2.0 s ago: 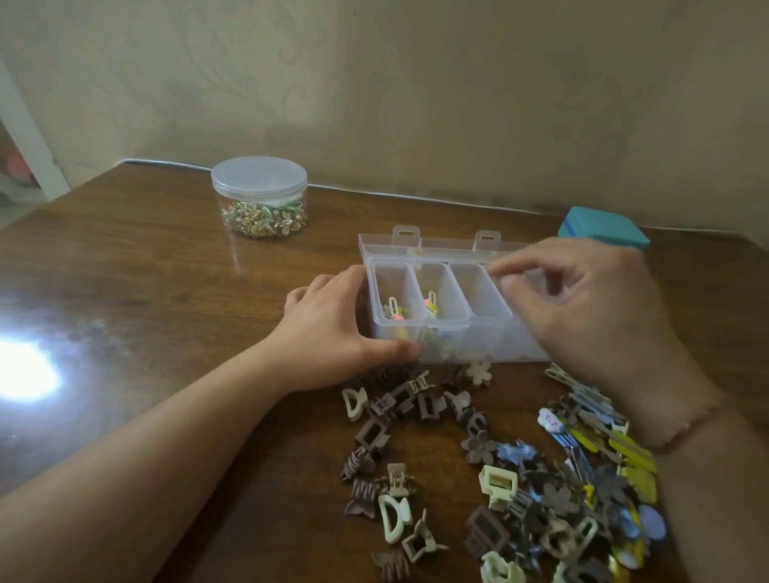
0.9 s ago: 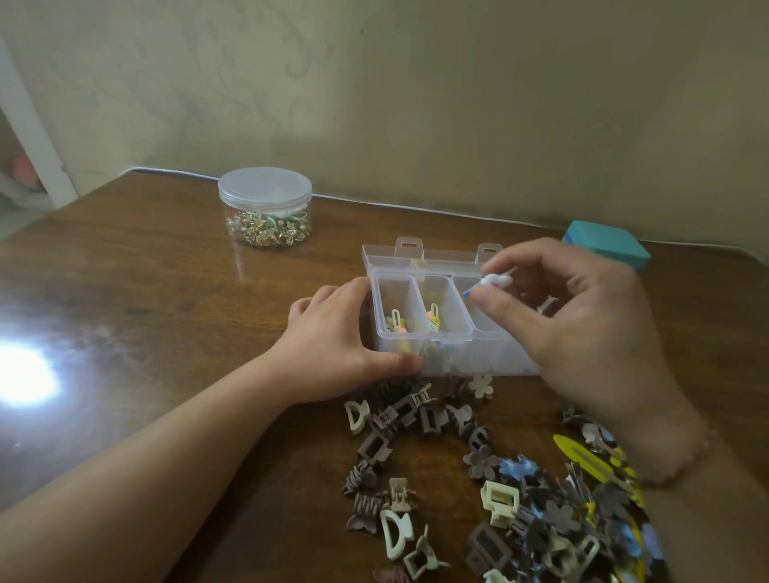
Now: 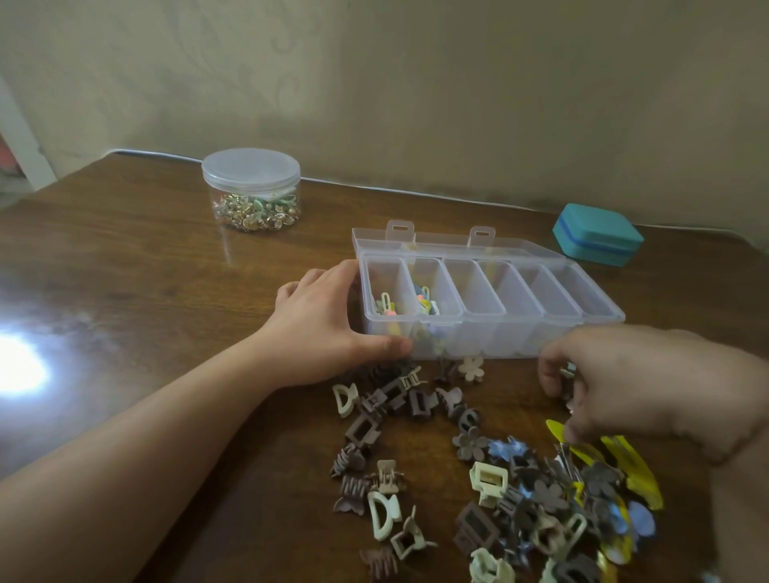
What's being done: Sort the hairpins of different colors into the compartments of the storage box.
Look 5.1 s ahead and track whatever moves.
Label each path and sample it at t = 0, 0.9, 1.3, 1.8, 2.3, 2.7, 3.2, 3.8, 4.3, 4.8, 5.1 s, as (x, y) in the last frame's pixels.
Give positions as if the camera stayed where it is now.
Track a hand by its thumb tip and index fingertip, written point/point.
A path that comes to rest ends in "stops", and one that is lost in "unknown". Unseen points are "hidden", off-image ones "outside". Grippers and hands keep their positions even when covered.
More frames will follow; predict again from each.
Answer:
yellow pointed hair clip: (574, 442) (393, 311) (407, 327) (407, 327) (407, 327) hidden hidden hidden hidden hidden hidden
long yellow hair clip: (628, 460) (628, 460) (628, 460) (615, 441) (402, 297) (412, 294) (423, 290) (398, 314) stops
long light blue hair clip: (595, 402) (595, 402) (595, 402) (595, 402) (595, 402) (595, 402) (595, 402) (595, 402) (588, 416) (577, 377) (500, 287)
thin beige hair clip: (571, 379) (571, 379) (571, 379) (571, 379) (571, 379) (571, 379) (571, 379) (571, 379) (554, 386) (572, 396) (572, 396)
left hand: (415, 341)/(387, 267) (414, 334)/(388, 270) (403, 305)/(391, 278) (403, 310)/(390, 280) (358, 265)/(389, 292) (362, 266)/(383, 294) (372, 268)/(383, 295) (392, 287)/(403, 296) (368, 274)/(391, 288) stops
right hand: (549, 441)/(547, 403) (403, 328)/(384, 283) (683, 138)/(653, 145) (597, 457)/(608, 438) (399, 294)/(403, 296) (396, 301)/(393, 322) (386, 287)/(404, 303) (681, 196)/(682, 209) (566, 395)/(583, 395) (568, 387)/(579, 388) (497, 283)/(501, 242)

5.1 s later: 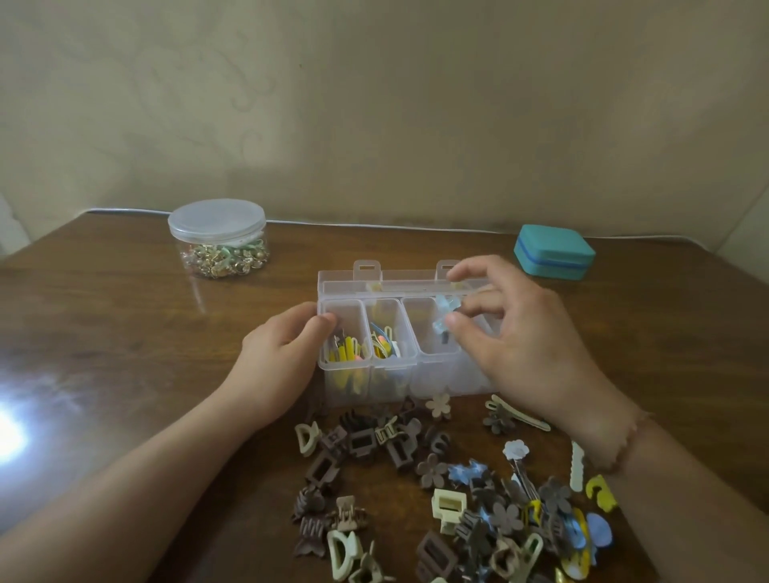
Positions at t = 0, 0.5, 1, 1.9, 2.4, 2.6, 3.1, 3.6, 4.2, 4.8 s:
light blue single-star clip: (541, 394) (541, 394) (541, 394) (541, 394) (550, 411) (514, 392) (422, 347) stops
right hand: (442, 311)/(440, 273) (509, 395)/(506, 398) (485, 400)/(476, 385) (524, 302)/(511, 294) (536, 422)/(521, 396) (510, 406)/(496, 403) (485, 325)/(479, 321) (555, 450)/(555, 440) (481, 377)/(454, 346) (511, 472)/(501, 463)

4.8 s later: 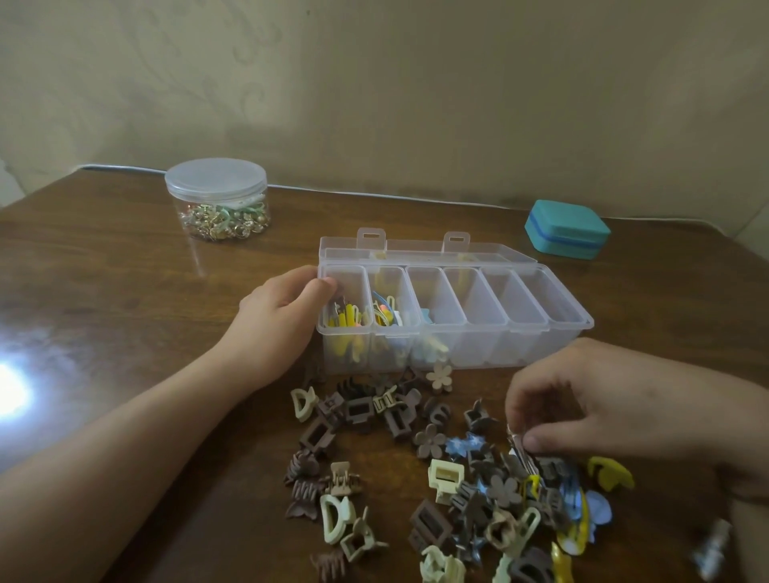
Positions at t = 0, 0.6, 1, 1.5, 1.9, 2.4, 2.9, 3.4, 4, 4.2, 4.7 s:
metal alligator clip with pale decoration: (524, 454) (508, 400) (425, 315) hidden hidden hidden hidden hidden hidden hidden hidden
shiny blue star hair clip: (465, 445) (465, 445) (465, 445) (450, 443) (459, 449) (429, 314) stops
yellow star-outline clip: (533, 486) (533, 486) (533, 486) (533, 486) (533, 486) (533, 486) (533, 486) (513, 475) (479, 289) hidden hidden
blue snap clip: (571, 500) (571, 500) (571, 500) (571, 500) (571, 500) (571, 500) (574, 494) (571, 484) (568, 474) (568, 474) (554, 478)
small white flower clip: (514, 425) (511, 425) (492, 408) stops
right hand: (511, 446)/(501, 436) (519, 385)/(515, 384) (467, 328)/(456, 306) (443, 437)/(440, 432) (439, 467)/(422, 427) (456, 292)/(458, 259) (564, 518)/(533, 482) (501, 485)/(457, 432) (465, 300)/(477, 299) (456, 299)/(457, 278) (532, 489)/(532, 446)

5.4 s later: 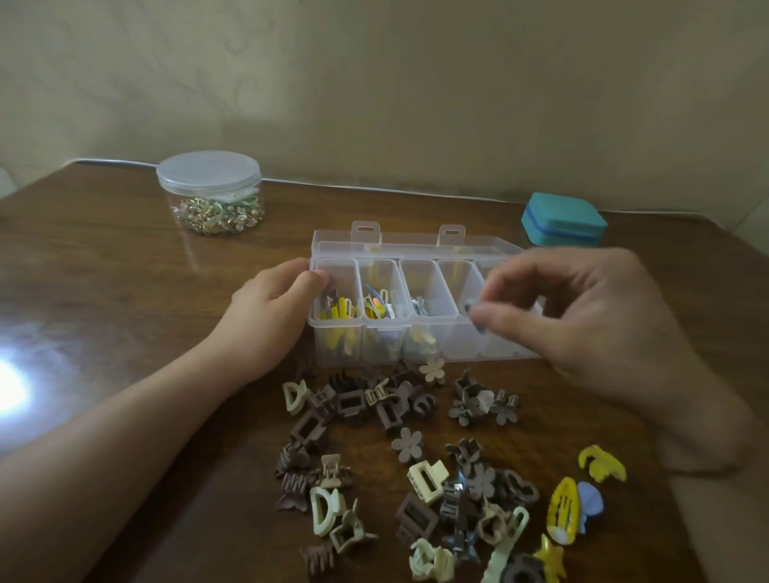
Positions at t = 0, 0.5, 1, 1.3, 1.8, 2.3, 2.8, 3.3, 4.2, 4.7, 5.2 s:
blue snap clip: (473, 313) (422, 304) (422, 304) (422, 304) (422, 304) (422, 304) (422, 304) hidden hidden hidden hidden
yellow curved hair clip: (602, 463) (602, 463) (605, 475) (496, 346) hidden hidden hidden hidden hidden hidden hidden
white and silver decorated clip: (711, 542) (711, 542) (711, 542) (711, 542) (711, 542) (711, 542) (438, 259) (424, 305) stops
lavender round hair clip: (589, 500) (589, 500) (589, 500) (589, 500) (589, 500) (589, 500) (589, 500) (589, 500) (548, 377) hidden hidden
right hand: (473, 321)/(481, 316) (526, 280)/(513, 270) (595, 499)/(553, 461) (507, 341)/(484, 328) (479, 257)/(472, 250) (733, 544)/(679, 523) (434, 266)/(445, 271) (511, 390)/(510, 385) (535, 399)/(519, 367) (441, 270)/(433, 268) (574, 521)/(536, 487)

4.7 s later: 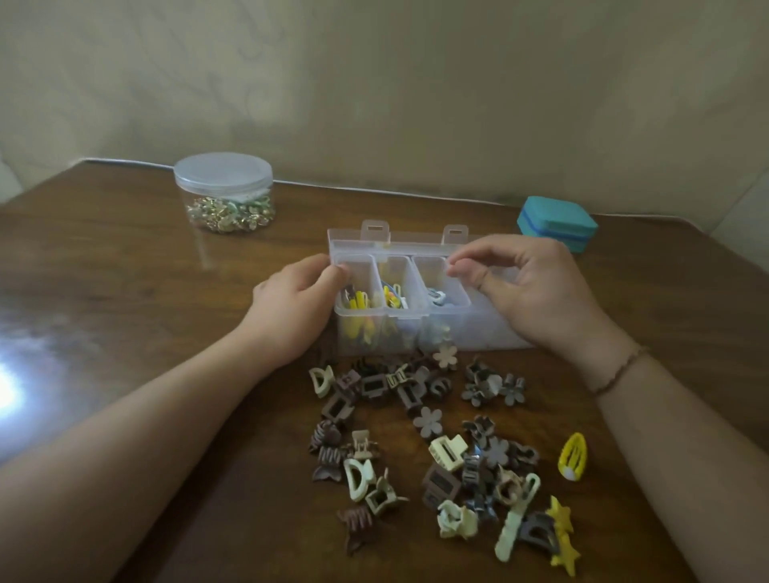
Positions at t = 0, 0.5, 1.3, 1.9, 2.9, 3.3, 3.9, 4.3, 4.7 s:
yellow oval snap clip: (573, 457) (572, 463) (358, 302) hidden hidden hidden hidden hidden hidden
yellow double-star hair clip: (562, 535) (562, 535) (562, 535) (565, 533) (360, 296) stops
pale blue star alligator clip: hidden hidden hidden hidden hidden hidden (536, 434) (526, 421) (497, 340)
left hand: (340, 261)/(353, 286) (342, 261)/(359, 284) (339, 252)/(351, 281) (345, 262)/(359, 284) (326, 245)/(351, 267) (333, 246)/(352, 277) (331, 248)/(357, 279) (331, 247)/(357, 280) (332, 245)/(353, 274)
right hand: (455, 263)/(447, 262) (579, 481)/(544, 455) (364, 255)/(360, 261) outside/(534, 515) (344, 263)/(341, 264) (438, 405)/(433, 397) (545, 423)/(522, 415) (495, 433)/(510, 412) (495, 346)/(487, 329)

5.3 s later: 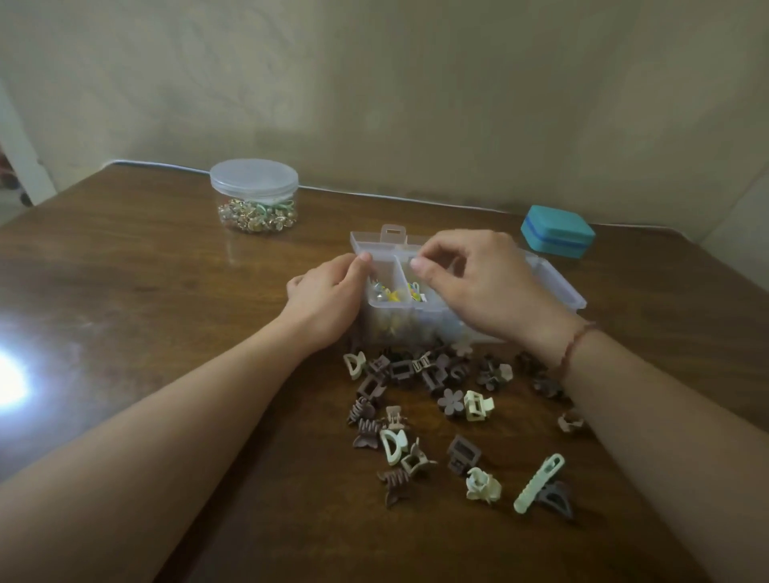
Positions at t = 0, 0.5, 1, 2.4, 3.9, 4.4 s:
pale green wavy hair clip: (538, 483) (536, 487) (508, 457) (433, 288) stops
brown flower claw clip: (451, 402) (451, 402) (451, 402) (455, 389) (521, 246) hidden
left hand: (360, 245)/(376, 275) (372, 248)/(378, 278) (368, 251)/(373, 281) (355, 264)/(378, 271) stops
right hand: (411, 259)/(413, 273) (566, 475)/(531, 463) (542, 461)/(511, 446) (453, 399)/(449, 388) (518, 247)/(517, 237) (493, 292)/(478, 288)

